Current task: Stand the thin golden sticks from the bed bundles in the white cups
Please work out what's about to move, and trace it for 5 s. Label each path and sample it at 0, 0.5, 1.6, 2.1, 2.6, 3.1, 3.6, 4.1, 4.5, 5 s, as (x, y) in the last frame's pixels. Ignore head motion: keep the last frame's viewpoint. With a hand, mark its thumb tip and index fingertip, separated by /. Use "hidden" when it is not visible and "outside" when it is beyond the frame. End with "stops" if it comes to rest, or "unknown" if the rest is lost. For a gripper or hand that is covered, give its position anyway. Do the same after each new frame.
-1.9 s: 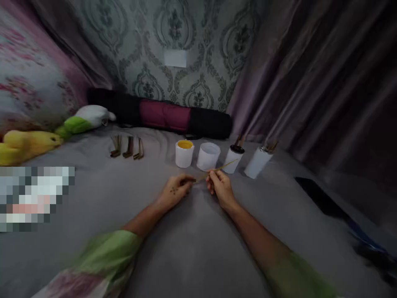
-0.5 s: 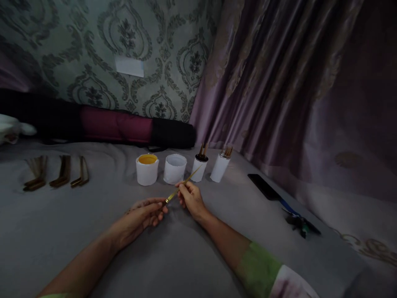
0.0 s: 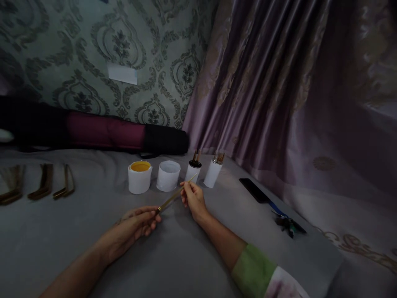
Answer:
thin golden stick: (177, 195) (177, 196) (179, 195) (204, 169) (218, 152) (213, 149) (209, 153) (205, 157) (201, 160) (200, 162)
left hand: (158, 213)/(161, 210) (157, 213)/(161, 210) (156, 212)/(159, 209) (150, 212)/(154, 206) stops
right hand: (186, 182)/(180, 186) (200, 176)/(195, 179) (204, 175)/(201, 179) (228, 151)/(225, 156) (239, 138)/(234, 141) (231, 133)/(227, 137) (220, 134)/(217, 139) (212, 141)/(209, 145) (208, 147)/(205, 151) (205, 151)/(202, 155)

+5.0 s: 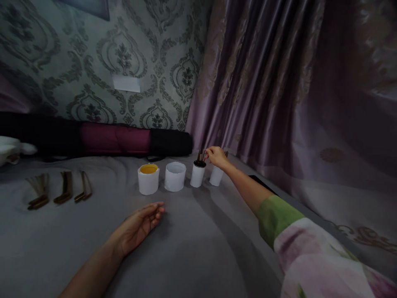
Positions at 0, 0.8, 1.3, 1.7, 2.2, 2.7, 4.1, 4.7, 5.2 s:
right hand: (207, 150)/(204, 155) (207, 151)/(204, 156) (207, 153)/(204, 159) (207, 153)/(204, 159) (208, 151)/(205, 157) (210, 148)/(206, 150) (203, 161)/(199, 166) (183, 182)/(179, 190) (175, 185)/(173, 193)

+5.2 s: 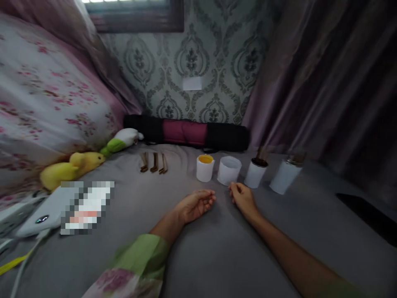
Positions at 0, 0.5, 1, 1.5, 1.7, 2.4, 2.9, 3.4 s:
left hand: (212, 193)/(214, 193) (208, 189)/(210, 188) (199, 182)/(201, 181) (187, 174)/(186, 173) (182, 171)/(181, 172) unknown

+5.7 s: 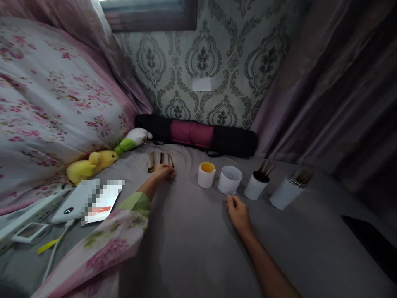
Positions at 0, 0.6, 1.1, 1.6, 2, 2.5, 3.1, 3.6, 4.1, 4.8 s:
thin golden stick: (172, 162) (174, 165) (176, 169) (180, 173) (185, 176) (189, 176) (202, 169) (210, 177) (222, 190) (233, 198)
left hand: (174, 169)/(174, 169) (178, 173)/(177, 171) (182, 179)/(184, 176) (187, 184)/(188, 181) (193, 188)/(194, 185) (196, 190)/(197, 187) (196, 194)/(201, 188) (198, 199)/(204, 191) (202, 203)/(208, 196) (207, 208)/(212, 201)
right hand: (229, 196)/(226, 202) (229, 196)/(226, 203) (229, 196)/(226, 203) (228, 196)/(225, 202) (228, 196)/(225, 202) (228, 197)/(225, 202) (227, 199)/(224, 199) (223, 201)/(220, 200) (221, 203)/(220, 198) (226, 199)/(222, 198)

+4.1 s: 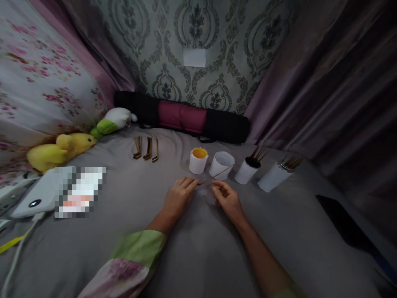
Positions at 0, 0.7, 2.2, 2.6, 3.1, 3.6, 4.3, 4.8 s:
thin golden stick: (215, 175) (226, 183) (229, 182) (229, 183) (226, 184) (226, 184) (227, 187) (227, 191)
left hand: (194, 190)/(200, 182) (199, 194)/(204, 186) (204, 188)/(206, 187) (205, 190)/(207, 191) (207, 194)/(209, 193) (207, 195)/(208, 193) (208, 196)/(209, 194) (210, 197)/(210, 194)
right hand: (214, 189)/(212, 183) (220, 185)/(215, 184) (225, 182)/(220, 184) (225, 183)/(220, 184) (225, 182)/(219, 185) (226, 182)/(220, 185) (239, 181)/(232, 182) (255, 184)/(246, 184)

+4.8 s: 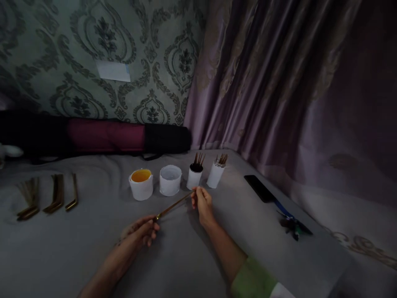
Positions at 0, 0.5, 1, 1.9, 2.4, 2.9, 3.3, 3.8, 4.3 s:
thin golden stick: (176, 205) (175, 206) (177, 204) (204, 182) (215, 161) (214, 150) (207, 155) (204, 161) (202, 162)
left hand: (157, 221)/(159, 217) (158, 223)/(159, 218) (157, 220)/(159, 218) (146, 221)/(148, 213) (142, 220)/(146, 212) stops
right hand: (198, 187)/(193, 190) (199, 188)/(195, 191) (201, 184)/(198, 188) (226, 162)/(222, 167) (235, 141)/(232, 146) (229, 132)/(226, 136) (219, 137)/(216, 141) (212, 145)/(208, 149) (207, 152)/(204, 156)

